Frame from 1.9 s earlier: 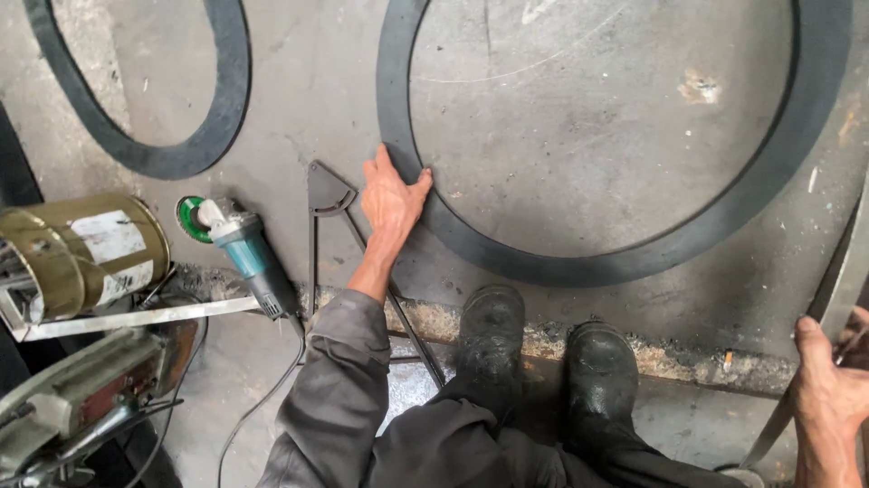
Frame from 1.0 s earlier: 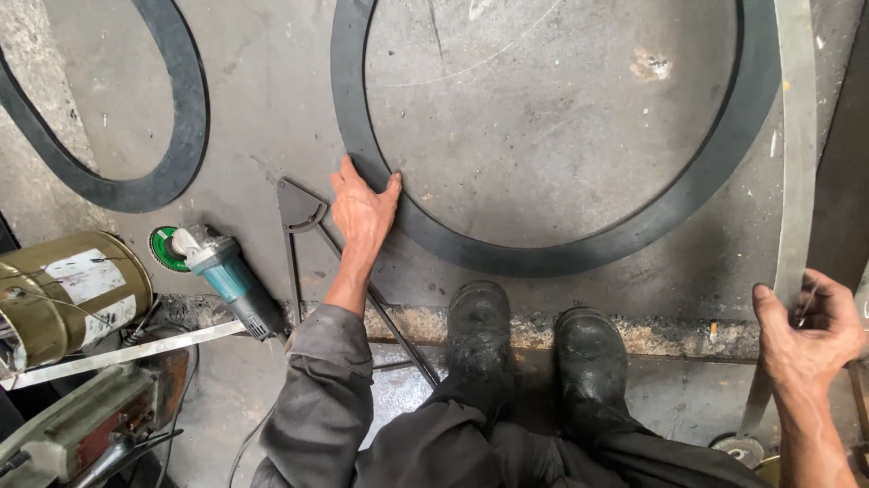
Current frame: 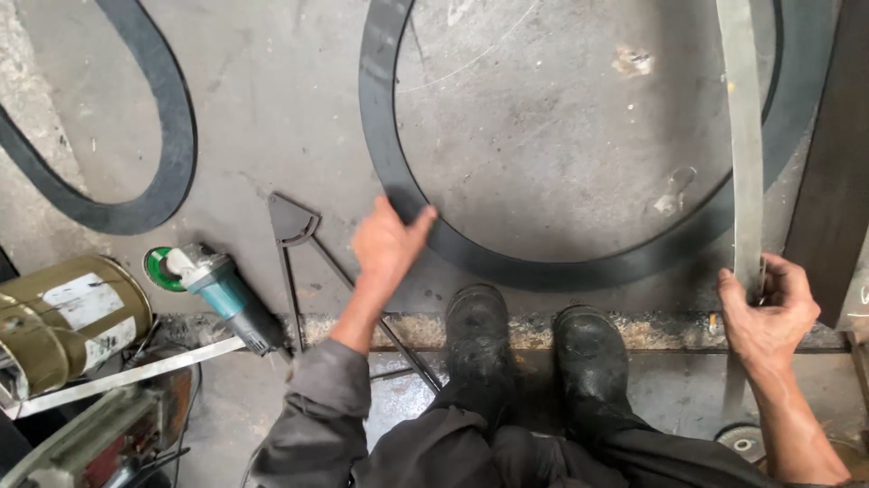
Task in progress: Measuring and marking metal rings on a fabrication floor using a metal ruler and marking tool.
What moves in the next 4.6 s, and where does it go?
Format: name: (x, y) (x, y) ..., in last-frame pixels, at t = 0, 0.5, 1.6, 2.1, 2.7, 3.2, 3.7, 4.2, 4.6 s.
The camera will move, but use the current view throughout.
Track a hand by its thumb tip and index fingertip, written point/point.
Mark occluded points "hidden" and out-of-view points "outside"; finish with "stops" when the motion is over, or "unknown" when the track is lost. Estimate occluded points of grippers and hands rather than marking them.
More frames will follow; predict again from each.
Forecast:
large dark round ring: (557, 275) (550, 281) (555, 244) (525, 254) (539, 221) stops
long steel ruler: (745, 136) (713, 127) (525, 139) (503, 140) (514, 127) (517, 127) (521, 126) (507, 131) (499, 131)
thin metal marking tool: (762, 282) hidden (644, 289) (653, 283) (664, 277) (663, 284) (663, 267) (650, 281) (627, 280)
left hand: (434, 220)/(376, 195) (373, 99)/(337, 96) (426, 169)/(379, 168) (355, 154)/(312, 138) (407, 49)/outside (418, 45)/outside (385, 40)/outside (373, 40)/outside (357, 45)/outside
right hand: (728, 275)/(753, 269) (684, 274)/(702, 278) (639, 291)/(647, 253) (660, 287)/(662, 248) (661, 284)/(676, 251) (660, 295)/(674, 262) (653, 270)/(667, 240) (648, 285)/(658, 250) (628, 285)/(635, 253)

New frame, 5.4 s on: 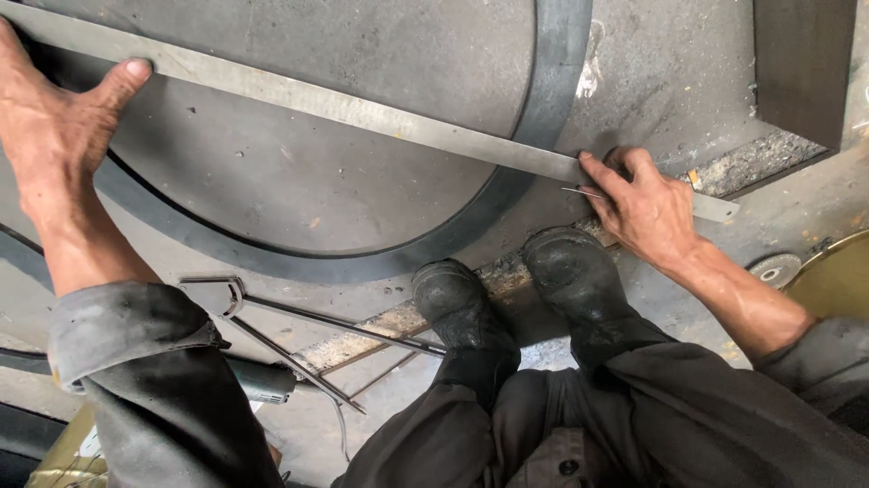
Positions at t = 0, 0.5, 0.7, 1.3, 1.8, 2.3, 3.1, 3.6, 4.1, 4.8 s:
long steel ruler: (346, 110) (348, 110) (370, 100) (371, 90) (363, 94) (293, 107) (293, 103) (321, 94) (344, 87) (335, 92)
thin metal marking tool: (584, 192) (587, 189) (615, 191) (624, 183) (313, 44) hidden hidden (281, 19) (555, 154) (553, 166)
left hand: (134, 100)/(26, 28) (146, 88)/outside (179, 61)/(51, 14) (187, 48)/outside (199, 47)/outside (203, 63)/(46, 4) (210, 61)/outside unknown
right hand: (584, 194)/(583, 158) (593, 192)/(587, 155) (622, 198)/(622, 163) (623, 190)/(626, 149) (347, 64)/(299, 19) outside outside (296, 33)/(300, 13) (578, 172)/(567, 149) (576, 186)/(559, 162)

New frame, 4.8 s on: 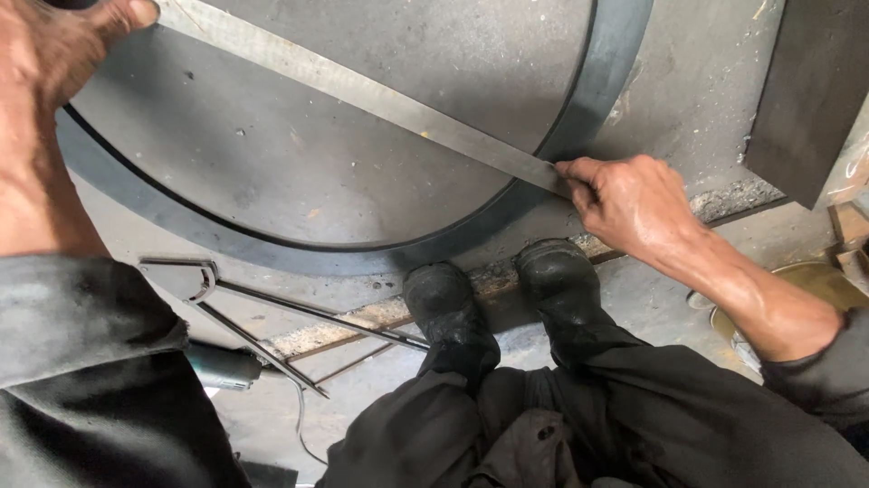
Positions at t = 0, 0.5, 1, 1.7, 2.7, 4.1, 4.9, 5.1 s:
large dark round ring: (353, 262) (353, 262) (350, 261) (368, 255) (348, 237) (357, 272) (374, 282) (382, 286)
long steel ruler: (353, 89) (366, 112) (381, 110) (722, 101) (739, 106) (590, 92) (534, 97) (509, 85)
thin metal marking tool: (557, 168) (609, 203) (614, 211) (780, 186) (788, 185) hidden hidden hidden
left hand: (145, 17)/(92, 20) (131, 34)/(75, 26) (280, 206)/(205, 198) (269, 210)/(205, 218) (214, 179)/(142, 180) (472, 189)/(502, 147) (478, 196)/(503, 156) (452, 186)/(439, 145)
right hand: (577, 186)/(561, 166) (614, 218)/(621, 204) (616, 231)/(640, 205) (734, 202)/(775, 182) (744, 206)/(775, 185) (630, 181)/(659, 150) (597, 177)/(619, 142) (591, 176)/(608, 137)

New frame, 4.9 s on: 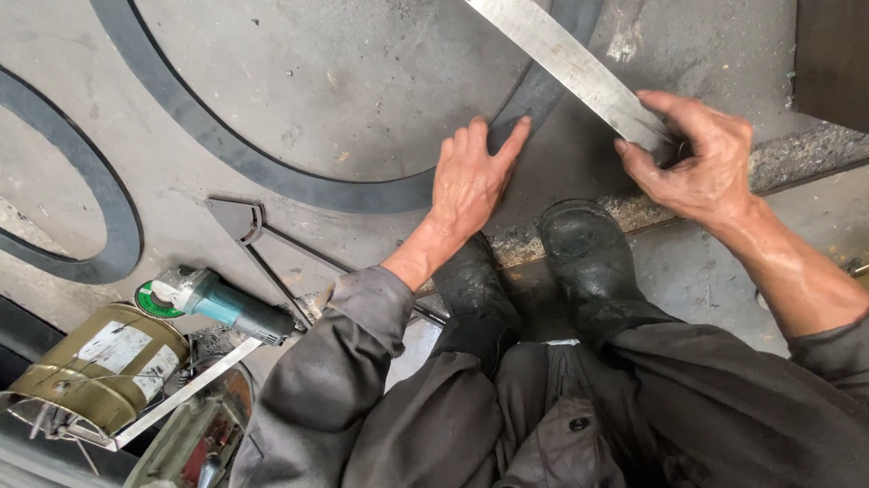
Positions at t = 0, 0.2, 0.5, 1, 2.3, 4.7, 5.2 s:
long steel ruler: (559, 54) (533, 41) (392, 51) (396, 44) (376, 49) hidden (401, 63)
thin metal marking tool: hidden hidden hidden hidden (552, 176) (544, 128) (574, 154)
left hand: (501, 159)/(525, 117) (473, 146)/(460, 103) (262, 39)/(258, 28) outside unknown
right hand: (623, 138)/(647, 100) (616, 137)/(635, 94) (577, 180)/(579, 134) (582, 179)/(584, 134) (561, 186)/(561, 140) (565, 154)/(555, 132) (594, 177)/(587, 158)

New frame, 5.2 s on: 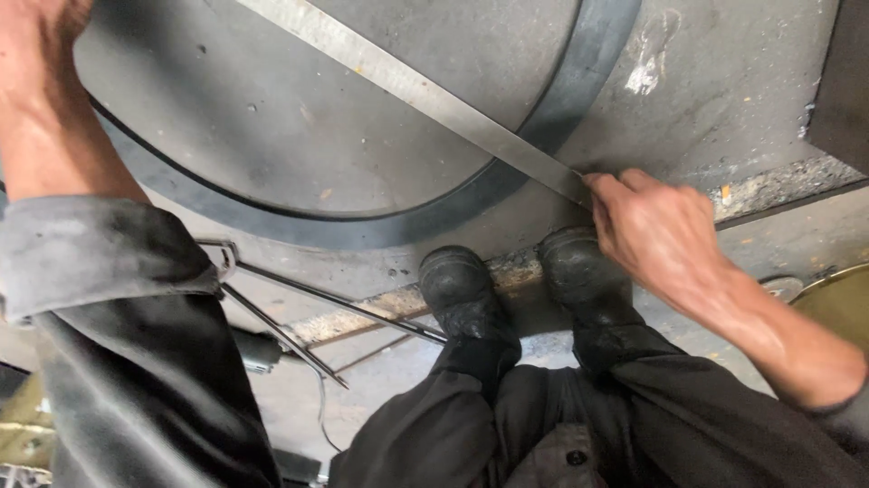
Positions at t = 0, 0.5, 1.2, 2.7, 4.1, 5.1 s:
large dark round ring: (353, 232) (353, 232) (352, 188) (404, 189) (466, 192) (453, 206)
long steel ruler: (394, 77) (377, 66) (383, 59) (514, 67) outside outside
thin metal marking tool: (581, 175) (562, 166) (559, 160) (626, 133) (809, 52) hidden
right hand: (603, 200)/(595, 179) (564, 195)/(579, 166) (562, 195)/(577, 164) (629, 164)/(642, 141) (766, 89)/(804, 72) (663, 63)/outside

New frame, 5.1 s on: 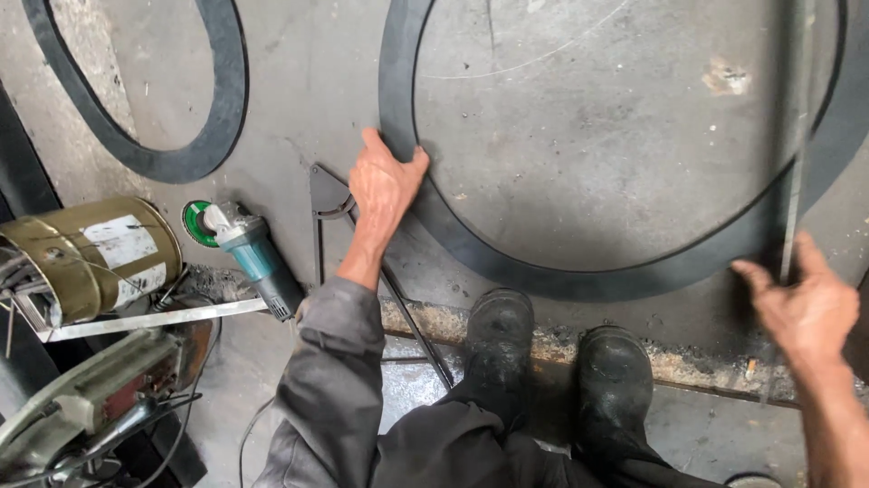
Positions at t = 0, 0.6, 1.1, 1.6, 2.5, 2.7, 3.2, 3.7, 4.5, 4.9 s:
large dark round ring: (591, 285) (593, 247) (628, 211) stops
long steel ruler: (801, 129) (681, 104) (576, 131) (587, 116) (587, 114) (587, 114) (589, 106) (577, 107) (560, 106) (568, 108)
thin metal marking tool: hidden hidden hidden (752, 274) hidden hidden hidden hidden hidden (711, 272)
left hand: (421, 150)/(380, 141) (417, 56)/(374, 11) (478, 15)/outside (500, 7)/outside outside (489, 0)/outside (457, 24)/outside (445, 28)/outside (419, 5)/outside (424, 6)/outside
right hand: (736, 265)/(788, 240) (718, 291)/(750, 267) (706, 309)/(742, 263) (726, 297)/(764, 276) (732, 297)/(763, 277) (730, 294)/(758, 273) (734, 273)/(765, 244) (721, 279)/(745, 243) (682, 288)/(700, 252) (693, 289)/(714, 263)

